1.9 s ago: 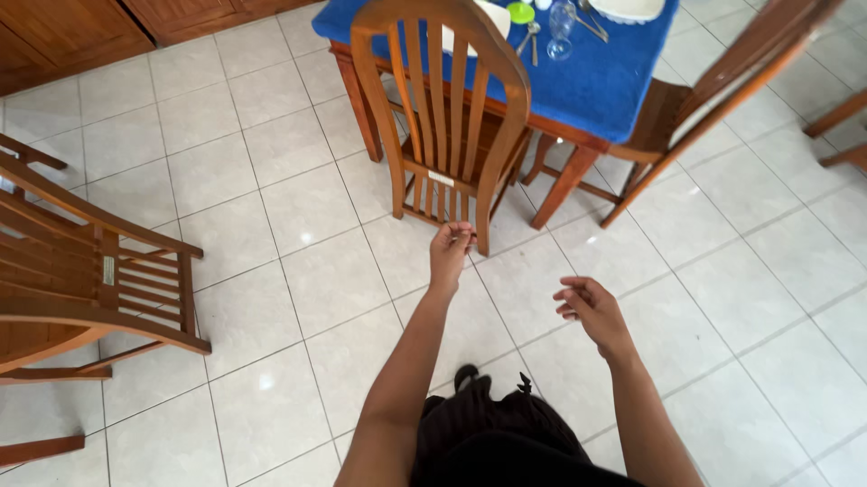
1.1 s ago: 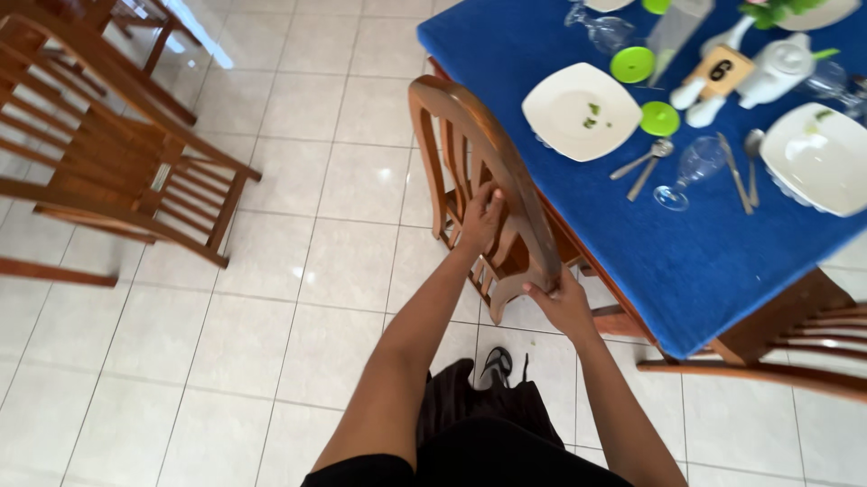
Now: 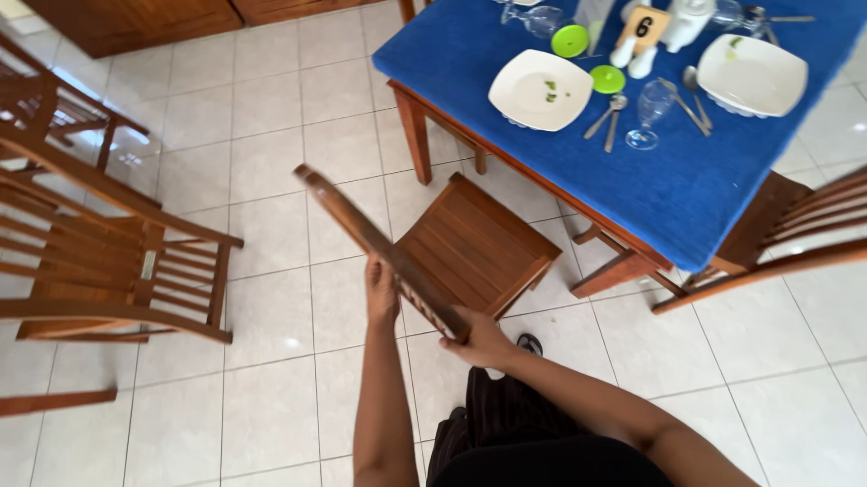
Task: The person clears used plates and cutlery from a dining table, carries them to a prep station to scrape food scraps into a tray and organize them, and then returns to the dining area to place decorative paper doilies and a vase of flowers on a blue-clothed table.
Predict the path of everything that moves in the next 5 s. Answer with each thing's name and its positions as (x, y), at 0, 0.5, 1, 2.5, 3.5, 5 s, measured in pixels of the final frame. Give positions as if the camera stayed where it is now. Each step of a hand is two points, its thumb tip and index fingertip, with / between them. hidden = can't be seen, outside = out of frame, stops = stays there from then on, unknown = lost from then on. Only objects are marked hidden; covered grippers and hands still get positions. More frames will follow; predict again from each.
wooden slat-back chair: (431, 254) (409, 274) (465, 176) stops
white square plate: (752, 76) (752, 76) (752, 76) (770, 86) (866, 73) (644, 100)
pale green vegetable scraps: (733, 47) (733, 47) (733, 47) (781, 10) (831, 5) hidden
left hand: (387, 261)/(388, 251) (362, 282)/(370, 277) (353, 311)/(352, 320) (644, 106)/(645, 105) (587, 59)/(591, 51) (573, 88)/(579, 81)
right hand: (440, 341)/(444, 306) (413, 372)/(413, 326) (490, 329)/(478, 298) (762, 153)/(756, 164) outside (688, 188)/(687, 181)

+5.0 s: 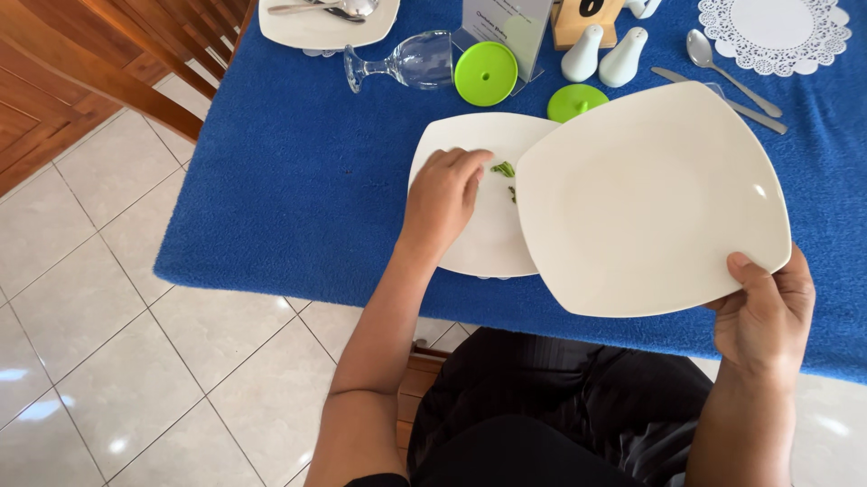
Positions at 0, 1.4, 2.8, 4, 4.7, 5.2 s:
white square plate: (653, 200) outside (735, 263) hidden hidden hidden
white square plate: (488, 193) (475, 188) (747, 248) (773, 257) (754, 257) (754, 257)
pale green vegetable scraps: hidden (441, 180) (695, 222) (719, 235) (728, 244) (728, 244)
left hand: (481, 173)/(485, 160) (406, 178)/(399, 174) (670, 207)/(671, 196) (687, 226)/(649, 218) (668, 208)/(641, 209) (369, 90)/(367, 118)
right hand: (742, 256)/(733, 247) outside (773, 336)/(761, 321) (824, 344)/(851, 332) outside (563, 240)/(564, 239)

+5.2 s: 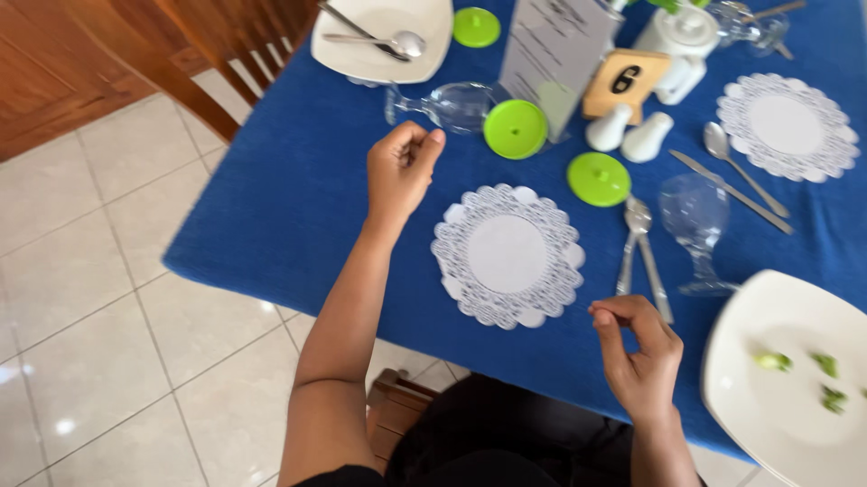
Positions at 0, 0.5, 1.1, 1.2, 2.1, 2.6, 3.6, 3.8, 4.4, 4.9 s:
white square plate: (382, 37) (382, 37) (382, 37) (384, 35) (385, 24) (389, 38) (622, 279) (734, 316) outside outside
metal spoon and knife: (373, 38) (373, 38) (373, 38) (373, 38) (353, 18) (333, 12) (656, 275) (775, 243) (756, 290) (755, 352)
left hand: (444, 130)/(434, 154) (366, 121)/(364, 120) (368, 118)/(364, 112) (370, 118)/(365, 112) (326, 90)/(309, 82) (262, 91)/(274, 83) (586, 273)/(594, 246) (660, 244)/(646, 244) (688, 303)/(719, 275) (725, 313)/(728, 307)
right hand: (604, 306)/(604, 306) (487, 182)/(488, 172) (443, 70)/(452, 78) (433, 65)/(442, 73) (442, 43)/(449, 29) (481, 70)/(483, 50) (700, 358)/(706, 314) (795, 418)/(811, 370) outside outside

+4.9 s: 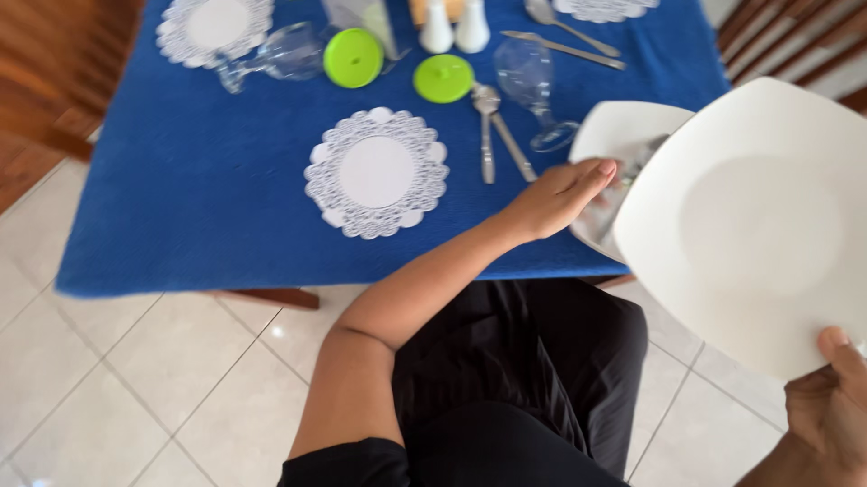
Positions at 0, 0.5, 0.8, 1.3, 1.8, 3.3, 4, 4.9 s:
white square plate: (616, 156) (616, 156) (616, 156) (616, 156) (616, 156) (703, 264) (385, 215) (332, 230)
white square plate: (759, 227) (398, 195) (287, 204) (273, 224) (273, 224) (273, 224) (273, 224) hidden
metal spoon and knife: (626, 183) (626, 183) (626, 183) (626, 183) (626, 183) (649, 254) (341, 220) (290, 226)
pale green vegetable scraps: (660, 182) (660, 182) hidden hidden hidden (657, 250) (371, 216) (324, 231)
left hand: (609, 172)/(616, 169) (333, 233)/(327, 204) (231, 236)/(234, 228) (255, 181)/(233, 152) (603, 263)/(602, 230) (591, 250)/(572, 247) (313, 235)/(315, 235) (268, 247)/(248, 241)
right hand: (829, 329)/(816, 315) (474, 215)/(468, 186) (356, 213)/(356, 185) (406, 228)/(396, 210) (818, 240)/(838, 243) (802, 289)/(794, 279) (464, 196)/(462, 188) (403, 206)/(407, 200)

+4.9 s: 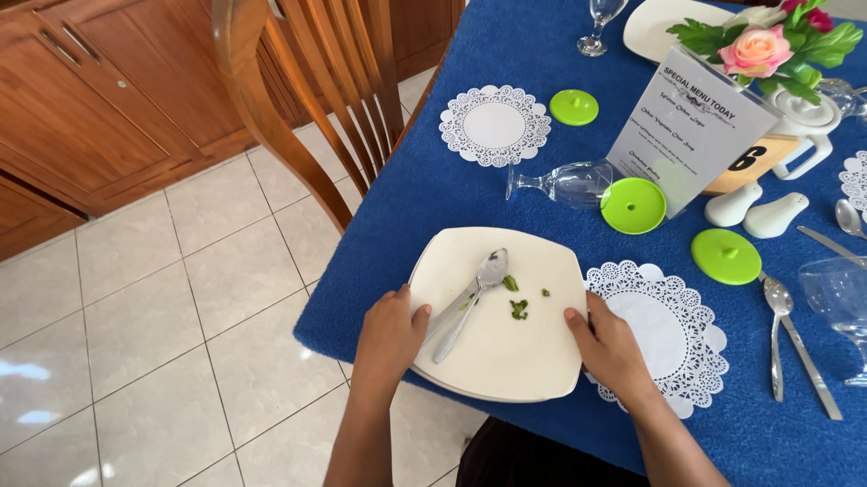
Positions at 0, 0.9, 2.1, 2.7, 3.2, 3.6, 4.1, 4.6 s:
white square plate: (497, 314) (493, 316) (468, 303) (465, 272) (467, 273) (466, 276) (448, 250) (448, 250)
metal spoon and knife: (467, 300) (461, 305) (442, 292) (442, 265) (443, 262) (445, 265) (441, 257) (441, 257)
left hand: (427, 305)/(408, 290) (433, 304)/(405, 307) (394, 287)/(394, 297) (391, 258)/(394, 263) (395, 251)/(396, 261) (399, 253)/(377, 233) (507, 254)/(504, 241) (701, 232)/(707, 223)
right hand: (570, 311)/(569, 304) (562, 318)/(572, 306) (539, 307)/(544, 303) (535, 279)/(533, 264) (538, 279)/(534, 266) (535, 285)/(537, 265) (542, 284)/(538, 261) (794, 247)/(766, 230)

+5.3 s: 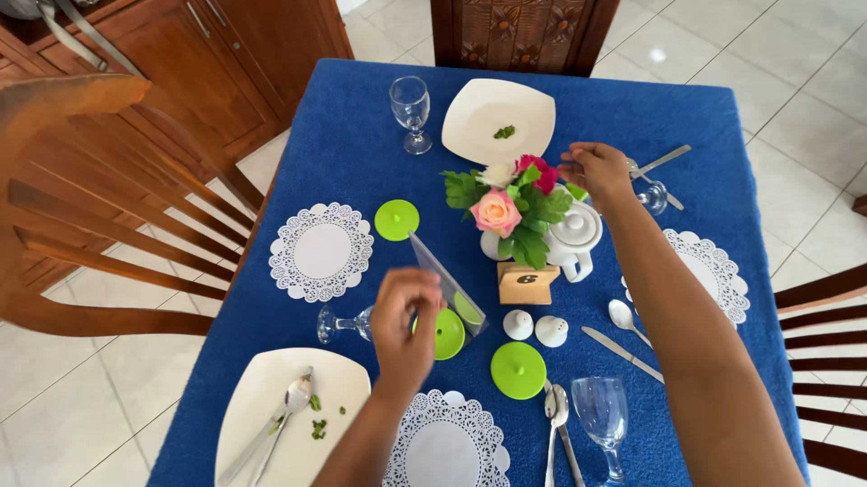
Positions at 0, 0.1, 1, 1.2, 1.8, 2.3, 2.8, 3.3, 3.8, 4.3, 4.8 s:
white square plate: (291, 419) (291, 419) (291, 419) (291, 419) (291, 419) (291, 419) (291, 419) (291, 419) (291, 419) (291, 419) (362, 402)
white square plate: (499, 123) (499, 123) (502, 129) (517, 122) (695, 137) (727, 460) outside outside outside outside outside
metal spoon and knife: (275, 426) (275, 426) (275, 426) (275, 426) (275, 426) (275, 426) (275, 426) (275, 426) (275, 426) (275, 426) (325, 409)
dark green vegetable scrap: (504, 133) (504, 133) (511, 144) (527, 137) (695, 136) (754, 353) (539, 473) outside (388, 392) (387, 379) (399, 375)
left hand: (434, 292)/(435, 293) (429, 240)/(429, 234) (442, 165)/(447, 161) (441, 168)/(445, 162) (452, 178)/(439, 159) (504, 384)/(500, 345) outside/(462, 442) outside/(388, 482) outside outside outside
right hand: (578, 152)/(572, 150) (562, 146)/(559, 141) (545, 160)/(545, 159) (563, 151)/(564, 150) (761, 168)/(762, 158) (840, 430)/(813, 382) outside outside (381, 421)/(379, 410) (427, 409)/(449, 421) (428, 393)/(435, 365)

